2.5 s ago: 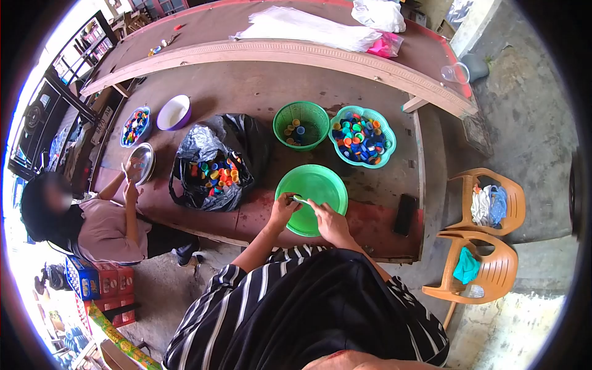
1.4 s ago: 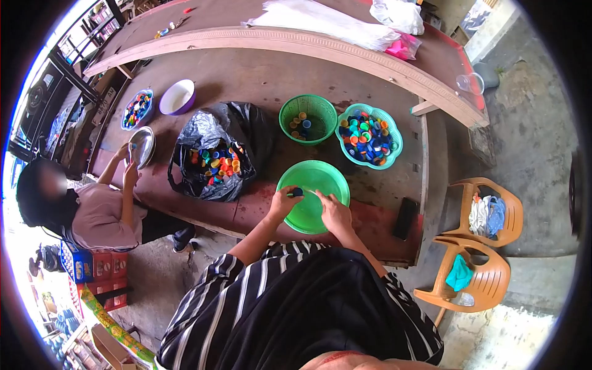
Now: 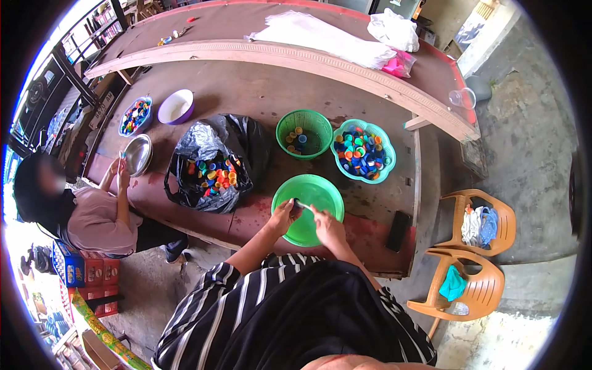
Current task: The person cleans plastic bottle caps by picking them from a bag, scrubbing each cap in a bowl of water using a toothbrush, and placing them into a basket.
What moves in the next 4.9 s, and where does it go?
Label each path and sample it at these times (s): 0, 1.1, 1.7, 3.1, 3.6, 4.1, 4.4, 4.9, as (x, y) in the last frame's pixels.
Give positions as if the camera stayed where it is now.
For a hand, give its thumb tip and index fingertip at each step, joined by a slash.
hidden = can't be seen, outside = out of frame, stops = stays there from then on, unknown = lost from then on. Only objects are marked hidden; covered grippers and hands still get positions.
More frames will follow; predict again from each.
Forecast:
left hand: (290, 199)/(297, 201) (302, 207)/(300, 203) (298, 202)/(295, 198) (296, 203)/(296, 201) (293, 199)/(300, 203) (289, 199)/(290, 198) stops
right hand: (318, 221)/(313, 207) (317, 219)/(311, 205) (318, 218)/(313, 204) (323, 219)/(316, 205) (319, 228)/(313, 210) (316, 214)/(308, 202) (324, 209)/(314, 198) (317, 216)/(313, 201)

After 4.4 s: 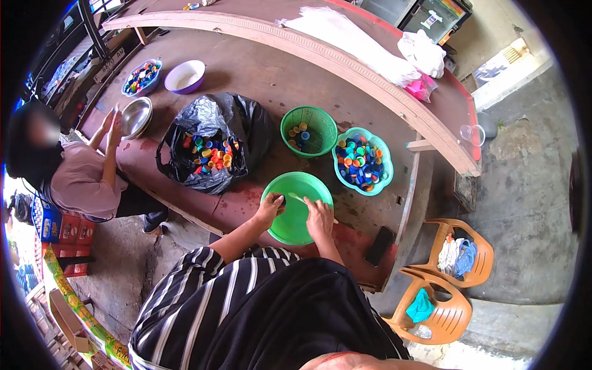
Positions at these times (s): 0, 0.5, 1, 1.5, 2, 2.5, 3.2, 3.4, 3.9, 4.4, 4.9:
white toothbrush: (304, 202) (302, 202) (303, 213) (306, 204) (316, 203) (309, 207) (310, 211) (314, 209) (320, 214) (324, 215) (320, 213)
dark navy bottle cap: (280, 201) (283, 198) (288, 197) (286, 196) (292, 202) (290, 205) (289, 206) (289, 204) (288, 206) (300, 134) hidden
left hand: (281, 196)/(283, 196) (279, 192)/(285, 194) (287, 194)/(290, 195) (287, 200)/(288, 192) (295, 206)/(292, 198) (292, 209)/(290, 200) (289, 205)/(289, 200) (293, 208)/(291, 201) (292, 213)/(293, 201) (278, 136)/(277, 125) (221, 152)/(220, 151)
right hand: (313, 211)/(307, 198) (307, 216)/(305, 200) (306, 224)/(301, 210) (311, 219)/(308, 205) (318, 217)/(314, 202) (311, 225)/(309, 208) (313, 228)/(311, 210) (317, 225)/(317, 209) (323, 227)/(324, 213) stops

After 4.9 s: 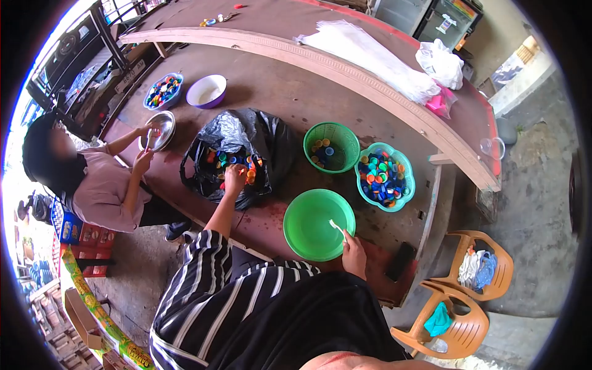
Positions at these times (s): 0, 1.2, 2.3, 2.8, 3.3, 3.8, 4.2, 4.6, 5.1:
white toothbrush: (341, 230) (335, 238) (330, 234) (329, 223) (333, 224) (325, 223) (321, 222) (327, 218) (331, 221)
blue bottle cap: hidden (245, 162) (315, 224) (309, 219) (310, 218) (309, 217) (304, 213) stops
left hand: (244, 169)/(243, 167) (246, 163)/(244, 159) (312, 219)/(314, 220) (314, 219)/(309, 217) (312, 222)/(312, 216) (310, 217)/(310, 211) stops
right hand: (345, 244)/(346, 231) (339, 250)/(340, 238) (331, 246)/(331, 233) (331, 239)/(332, 223) (335, 238)/(334, 223) (331, 241)/(330, 224) (329, 238)/(327, 221) (333, 235)/(331, 218) (334, 234)/(333, 218)

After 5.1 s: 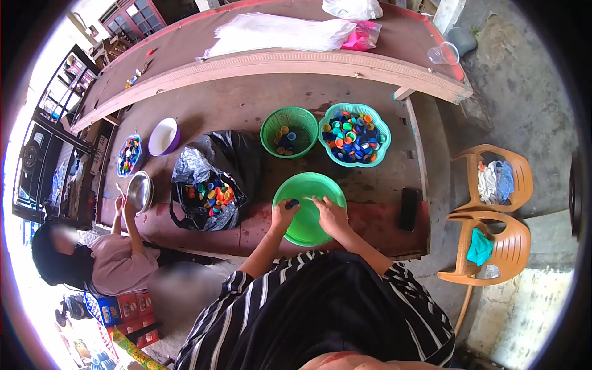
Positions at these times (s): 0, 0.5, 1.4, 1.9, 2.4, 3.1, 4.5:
white toothbrush: (315, 201) (307, 203) (319, 211) (305, 208) (310, 205) (317, 206) (319, 208)
left hand: (299, 206)/(294, 200) (295, 202)/(297, 198) (287, 204)/(292, 202) (285, 199)/(292, 203) (296, 207)/(293, 204) stops
right hand: (324, 212)/(316, 197) (320, 219)/(311, 202) (324, 217)/(315, 204) (316, 220)/(308, 207) (320, 219)/(312, 206) (325, 221)/(317, 205) (330, 222)/(324, 207)

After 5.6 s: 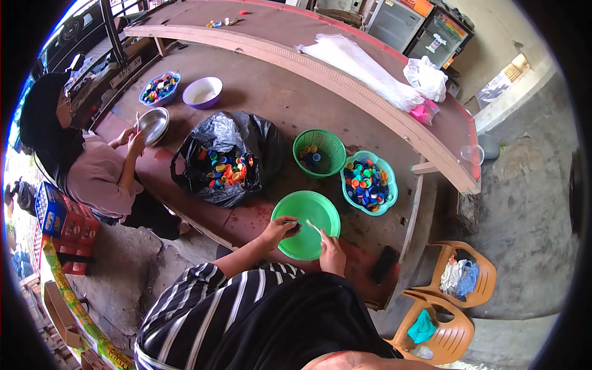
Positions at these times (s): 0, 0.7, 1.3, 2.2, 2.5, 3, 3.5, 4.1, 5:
blue bottle cap: (295, 227) (291, 229) (294, 229) (288, 219) (291, 217) (287, 217) (286, 223) (317, 165) (317, 156)
left hand: (295, 224)/(296, 222) (295, 224)/(295, 221) (298, 225)/(299, 220) (296, 222)/(293, 219) (292, 213)/(299, 218) (289, 213)/(293, 216) (296, 217)/(297, 216) (325, 168)/(328, 153) (237, 169)/(236, 168)

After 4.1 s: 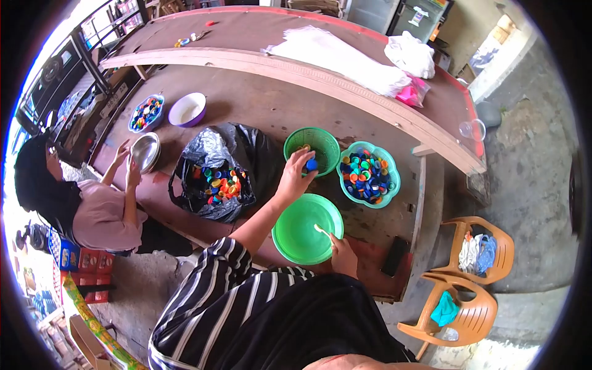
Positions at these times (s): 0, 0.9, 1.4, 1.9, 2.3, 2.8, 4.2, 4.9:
white toothbrush: (327, 233) (325, 236) (318, 228) (304, 228) (312, 229) (318, 231) (313, 231) (317, 224)
dark green bottle cap: hidden hidden (217, 184) (284, 221) (286, 225) (291, 225) (297, 223) (298, 220)
left hand: (315, 171)/(314, 155) (233, 181)/(232, 181) (220, 185)/(215, 179) (287, 227)/(284, 216) (294, 231)/(291, 218) (297, 231)/(293, 220) (296, 216)/(300, 216) (297, 217)/(299, 218)
right hand: (334, 247)/(333, 235) (333, 249)/(331, 238) (321, 239)/(316, 226) (313, 246)/(309, 229) (321, 245)/(316, 229) (322, 242)/(318, 228) (319, 245)/(319, 229) (323, 240)/(320, 226)

